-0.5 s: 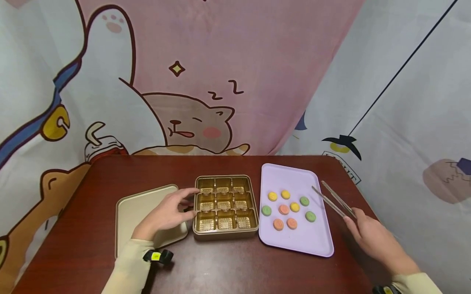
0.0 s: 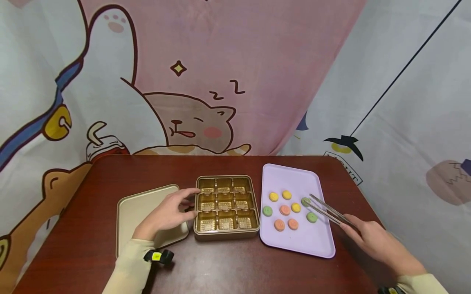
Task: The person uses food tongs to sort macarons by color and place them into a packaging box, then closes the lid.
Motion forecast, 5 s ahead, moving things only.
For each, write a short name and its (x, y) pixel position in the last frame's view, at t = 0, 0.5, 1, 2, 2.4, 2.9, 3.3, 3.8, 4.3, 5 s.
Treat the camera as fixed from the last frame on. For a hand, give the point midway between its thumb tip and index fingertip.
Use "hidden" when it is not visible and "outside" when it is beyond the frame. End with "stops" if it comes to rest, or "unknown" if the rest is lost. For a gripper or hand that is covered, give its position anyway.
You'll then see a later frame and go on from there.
metal food tongs: (331, 213) (330, 214) (328, 214) (310, 202) (286, 203) (255, 213) (235, 223) (232, 220) (243, 217) (286, 210)
green macaron: (305, 202) (306, 201) (306, 200) (289, 188) (265, 190) (234, 203) (212, 216) (207, 227) stops
right hand: (346, 224) (342, 225) (342, 225) (327, 214) (303, 216) (276, 225) (256, 228) (254, 226) (263, 224) (303, 220)

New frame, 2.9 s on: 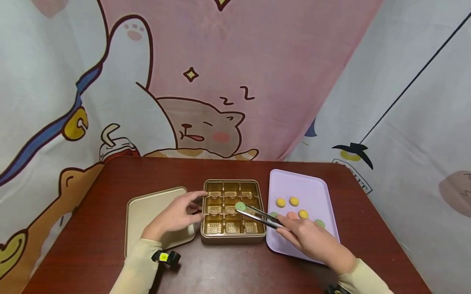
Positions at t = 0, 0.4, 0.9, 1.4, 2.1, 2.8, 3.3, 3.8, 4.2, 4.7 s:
metal food tongs: (263, 217) (243, 226) (239, 224) (250, 221) (294, 216) (303, 222) (301, 224) (297, 224) stops
green macaron: (241, 207) (219, 219) (214, 229) stops
right hand: (283, 231) (263, 233) (261, 231) (270, 229) (310, 226) (321, 232) (319, 235) stops

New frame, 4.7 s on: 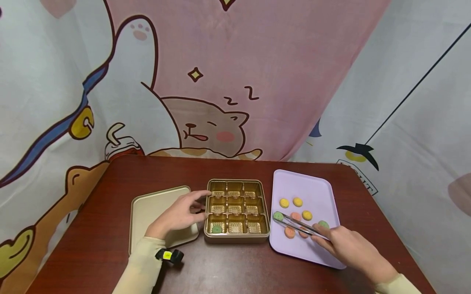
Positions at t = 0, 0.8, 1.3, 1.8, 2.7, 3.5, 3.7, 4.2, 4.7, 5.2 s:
metal food tongs: (300, 225) (303, 220) (291, 214) (265, 210) (240, 207) (246, 206) (252, 205) (277, 207) (306, 216) (330, 226)
green macaron: (278, 216) (281, 207) (270, 201) (244, 199) (218, 206) (216, 209) stops
right hand: (320, 237) (322, 232) (311, 224) (284, 219) (261, 214) (268, 215) (275, 215) (297, 218) (327, 229) (350, 242)

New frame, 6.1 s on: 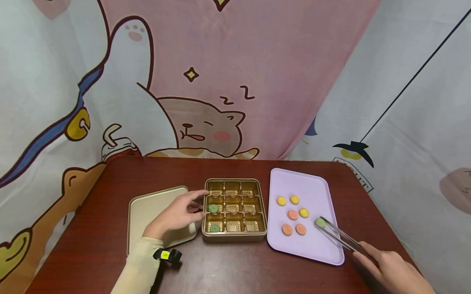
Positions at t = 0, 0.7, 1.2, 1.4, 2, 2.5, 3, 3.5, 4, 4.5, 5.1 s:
metal food tongs: (341, 236) (342, 237) (338, 234) (336, 230) (322, 219) (298, 207) (271, 199) (247, 193) (238, 189) (240, 189) (250, 190)
green macaron: (320, 222) (320, 221) (317, 218) (315, 215) (302, 204) (277, 193) (251, 187) (228, 186) (218, 189) (215, 193) (215, 193)
right hand: (361, 253) (360, 256) (355, 252) (352, 249) (339, 235) (316, 220) (290, 211) (267, 202) (260, 201) (262, 201) (270, 199)

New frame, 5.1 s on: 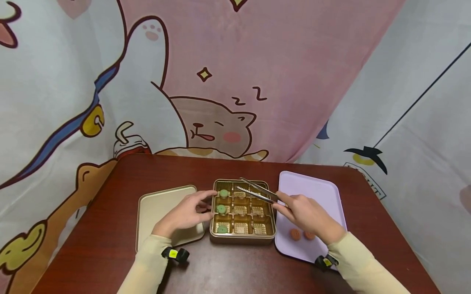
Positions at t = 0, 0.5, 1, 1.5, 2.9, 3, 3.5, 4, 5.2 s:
metal food tongs: (259, 192) (276, 194) (293, 199) (308, 207) (309, 214) (309, 214) (307, 214) (304, 209) (273, 225)
yellow macaron: (290, 205) (290, 205) (290, 205) (290, 205) (290, 204) (290, 204) (288, 204) (284, 196) (252, 214)
right hand: (280, 202) (298, 210) (314, 213) (328, 222) (329, 230) (329, 230) (326, 229) (322, 223) (297, 240)

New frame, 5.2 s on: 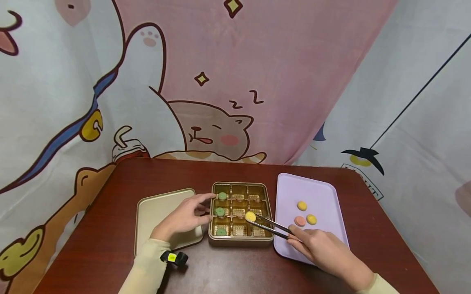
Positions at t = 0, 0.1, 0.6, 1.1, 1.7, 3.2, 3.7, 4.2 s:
metal food tongs: (272, 226) (269, 228) (267, 228) (269, 227) (283, 219) (319, 214) stops
yellow macaron: (250, 216) (247, 218) (241, 231) stops
right hand: (295, 241) (292, 242) (289, 240) (291, 240) (305, 231) (337, 228) (336, 231) (337, 233)

